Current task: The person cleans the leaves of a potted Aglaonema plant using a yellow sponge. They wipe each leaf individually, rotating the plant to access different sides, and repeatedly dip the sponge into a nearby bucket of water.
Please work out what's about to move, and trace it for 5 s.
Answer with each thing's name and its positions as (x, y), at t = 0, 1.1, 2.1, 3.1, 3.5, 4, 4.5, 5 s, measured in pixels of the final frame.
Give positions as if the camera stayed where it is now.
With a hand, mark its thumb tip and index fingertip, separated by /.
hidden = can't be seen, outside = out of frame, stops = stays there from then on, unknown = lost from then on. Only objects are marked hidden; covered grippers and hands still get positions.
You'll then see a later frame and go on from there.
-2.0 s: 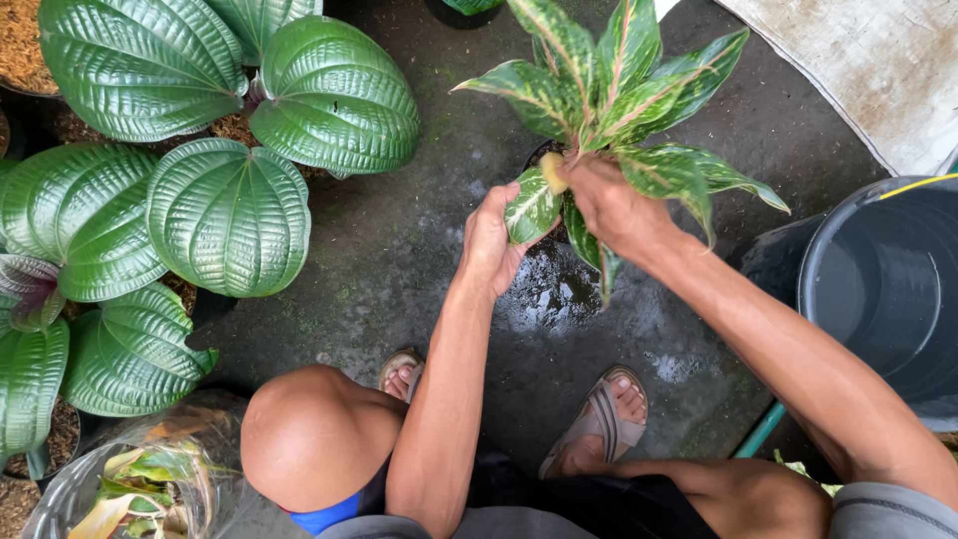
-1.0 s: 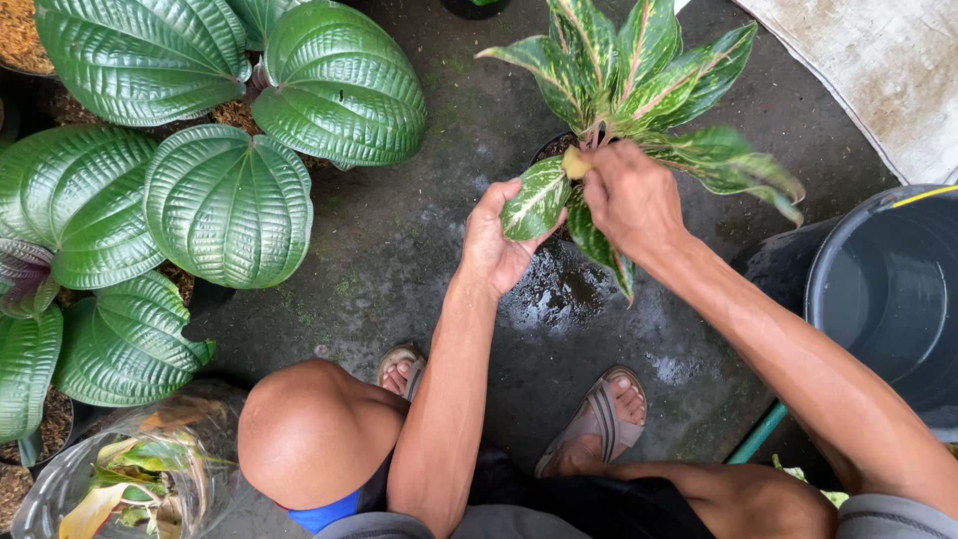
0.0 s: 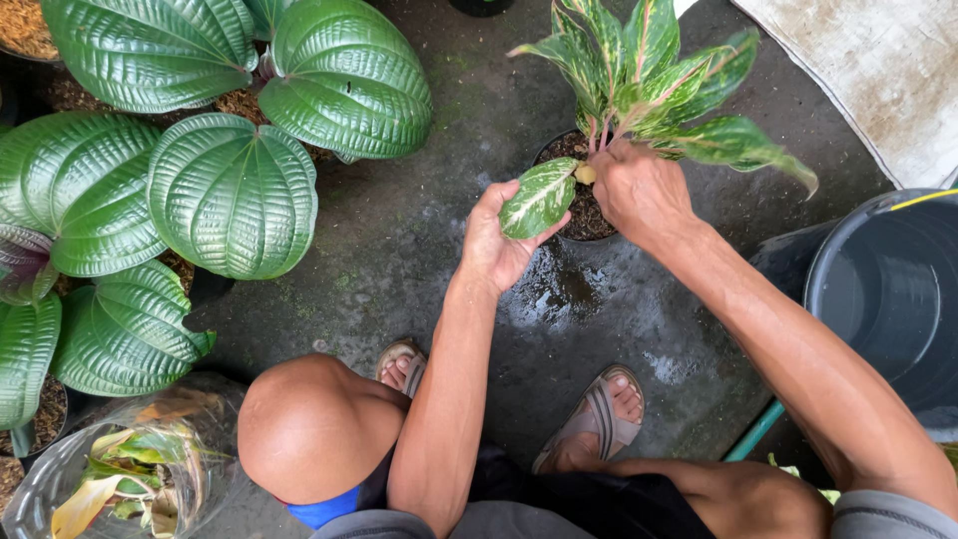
yellow sponge: (584, 174) (589, 187) (497, 254) (708, 327) (664, 353) (579, 215) (572, 180) (555, 185)
left hand: (514, 182)/(543, 176) (514, 183)/(548, 177) (520, 177)/(560, 141) (492, 183)/(493, 147) (560, 253)/(577, 178) (533, 201)/(543, 168) (521, 195)/(541, 201) (517, 205)/(543, 199)
right hand: (604, 178)/(603, 167) (609, 192)/(605, 181) (527, 276)/(514, 256) (727, 328)/(702, 315) (683, 369)/(678, 346) (590, 223)/(586, 186) (594, 194)/(587, 176) (573, 212)/(568, 200)

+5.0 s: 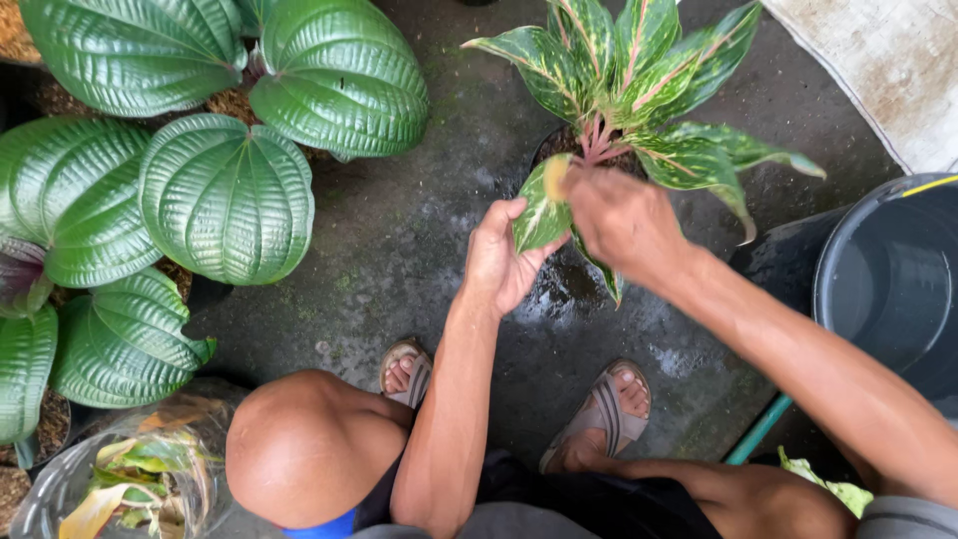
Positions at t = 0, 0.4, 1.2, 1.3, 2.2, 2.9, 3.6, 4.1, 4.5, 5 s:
yellow sponge: (557, 178) (520, 241) (505, 241) (505, 241) (502, 230) (541, 301) (604, 252) (632, 230) (612, 265) (639, 267)
potted Aglaonema plant: (599, 135) (599, 135) (599, 135) (599, 135) (599, 135) (599, 135) (599, 135) (593, 150) (616, 145) (601, 148)
left hand: (519, 199)/(544, 193) (522, 193)/(555, 199) (505, 182)/(533, 183) (502, 179)/(532, 181) (500, 185)/(532, 188) (511, 187)/(523, 176) (483, 185)/(487, 173) (517, 163)/(529, 157) (550, 97)/(547, 99) (528, 208)/(534, 191)
right hand: (576, 206)/(570, 193) (556, 260)/(533, 235) (528, 267)/(514, 246) (524, 258)/(511, 241) (518, 263)/(511, 237) (566, 318)/(562, 300) (685, 265)/(690, 263) (610, 217)/(612, 216) (598, 214)/(603, 195) (634, 249)/(635, 249)

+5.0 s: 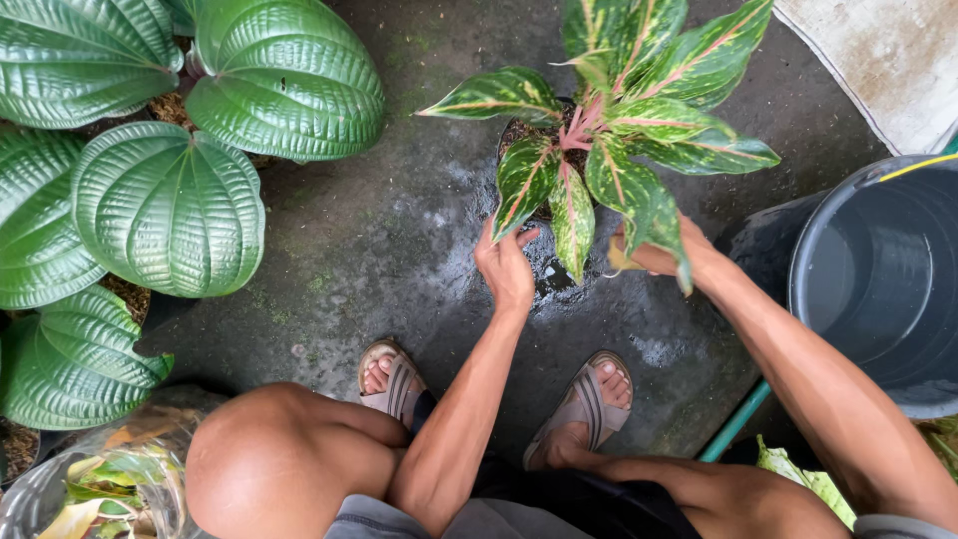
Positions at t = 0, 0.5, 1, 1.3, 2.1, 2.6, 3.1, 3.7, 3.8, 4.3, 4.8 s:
yellow sponge: (621, 256) (574, 304) (583, 368) (592, 428) (595, 289) (535, 240) (494, 254) (503, 259) (506, 255) (497, 259) (493, 261)
left hand: (503, 202)/(508, 184) (490, 135)/(519, 139) (506, 216)/(512, 201) (477, 184)/(530, 170) (566, 227)/(543, 168) (510, 216)/(538, 200) (502, 213)/(536, 214) (503, 212)/(536, 209) (503, 211)/(535, 207) (497, 207)/(529, 199) (493, 213)/(526, 187)
right hand: (616, 238)/(617, 238) (564, 287)/(569, 249) (634, 241)/(656, 229) (585, 418)/(561, 422) (619, 296)/(604, 273) (563, 260)/(552, 230) (525, 291)/(504, 265) (533, 291)/(509, 254) (535, 284)/(511, 249) (525, 288)/(501, 255) (517, 291)/(493, 262)

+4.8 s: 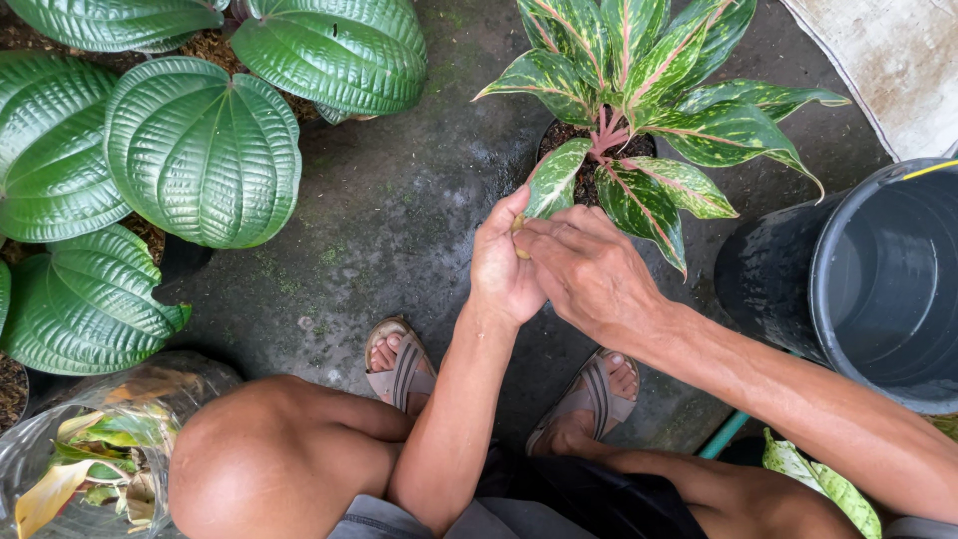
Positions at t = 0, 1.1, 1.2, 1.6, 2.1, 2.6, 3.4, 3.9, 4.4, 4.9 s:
yellow sponge: (521, 235) (652, 327) (619, 287) (528, 233) (561, 284) (658, 337) (565, 275) (633, 253) (568, 175) (564, 145)
left hand: (519, 191)/(553, 167) (528, 198)/(536, 161) (531, 205)/(540, 174) (523, 207)/(561, 183) (514, 208)/(523, 169) (457, 192)/(467, 169) (538, 52)/(555, 79) (495, 166)/(520, 160) (514, 158)/(573, 137) (497, 154)/(572, 146)
right hand: (541, 267)/(521, 236) (671, 329)/(652, 312) (646, 321)/(628, 283) (552, 283)/(537, 233) (598, 304)/(582, 282) (651, 327)/(670, 323) (559, 251)/(581, 208) (647, 249)/(641, 237) (610, 196)/(577, 171) (592, 169)/(571, 150)

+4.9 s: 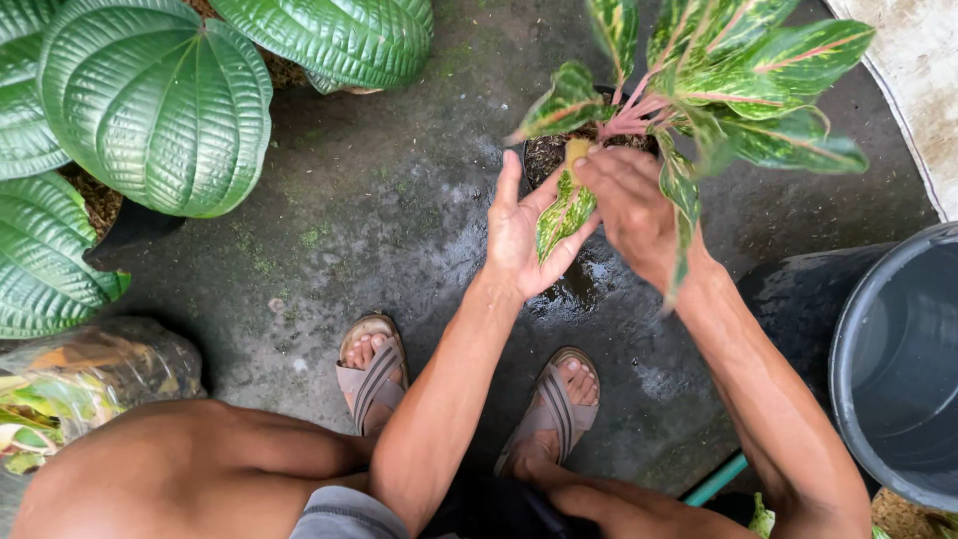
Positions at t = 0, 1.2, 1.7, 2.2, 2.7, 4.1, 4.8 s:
yellow sponge: (578, 153) (580, 288) (645, 237) (552, 188) (555, 194) hidden hidden
left hand: (506, 153)/(588, 156) (591, 196)/(580, 152) (573, 214)/(584, 162) (531, 174)/(553, 164) (530, 172)/(566, 167) (544, 135)/(571, 66) (605, 142)/(582, 101)
right hand: (605, 184)/(585, 160) (612, 305)/(595, 286) (660, 242)/(660, 219) (587, 202)/(569, 181) (585, 224)/(562, 204) (638, 164)/(646, 147) (646, 137)/(646, 135)

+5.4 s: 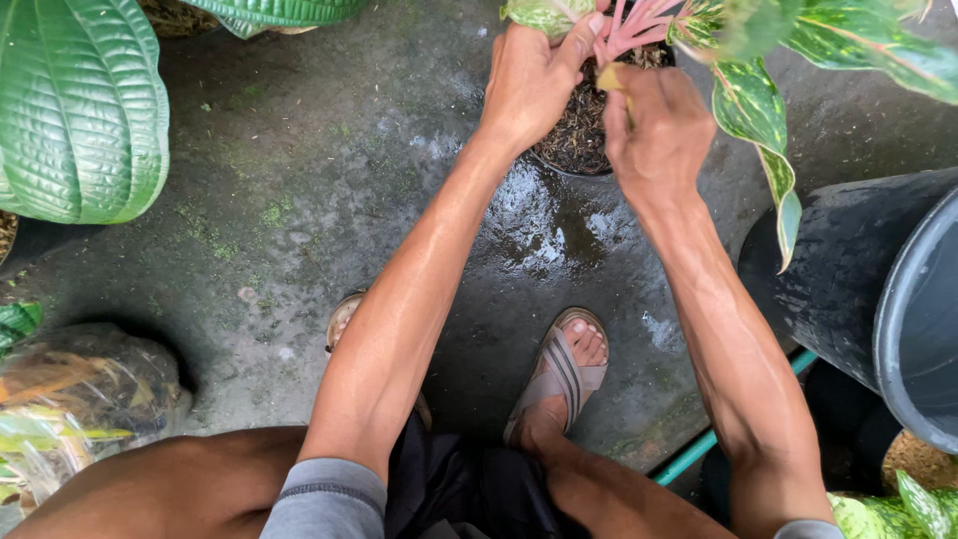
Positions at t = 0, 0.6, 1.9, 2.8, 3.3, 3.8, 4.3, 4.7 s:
yellow sponge: (611, 79) (606, 72) (640, 199) (635, 212) (613, 162) (593, 116) (599, 140) (573, 232)
left hand: (594, 23)/(598, 24) (603, 24)/(601, 22) (579, 86)/(578, 95) (600, 159)/(611, 94) (576, 188)/(591, 113) (491, 98)/(607, 88) (485, 103)/(617, 88) (578, 152)/(616, 79)
right hand: (622, 86)/(629, 63) (621, 92)/(628, 82) (658, 213)/(665, 200) (671, 225)/(649, 185) (650, 135)/(620, 106) (630, 147)/(591, 127) (639, 201)/(606, 182) (613, 271)/(580, 238)

